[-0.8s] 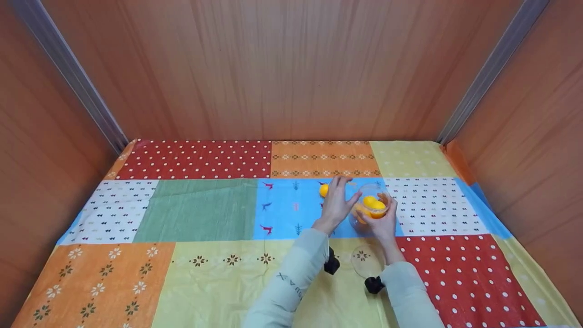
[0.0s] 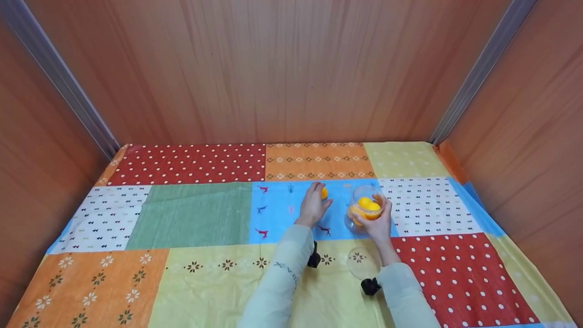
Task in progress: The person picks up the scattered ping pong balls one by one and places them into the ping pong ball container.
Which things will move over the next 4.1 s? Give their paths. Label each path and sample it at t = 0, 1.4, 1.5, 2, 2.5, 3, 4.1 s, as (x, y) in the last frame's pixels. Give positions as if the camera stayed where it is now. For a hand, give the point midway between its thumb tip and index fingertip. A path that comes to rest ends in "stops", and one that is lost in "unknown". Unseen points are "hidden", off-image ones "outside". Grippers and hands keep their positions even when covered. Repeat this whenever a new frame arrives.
orange ping pong ball: (322, 193) (325, 202) (326, 203) (327, 204) (336, 198) (347, 193) (358, 202)
left hand: (325, 191) (324, 201) (324, 203) (327, 204) (336, 199) (348, 193) (359, 194)

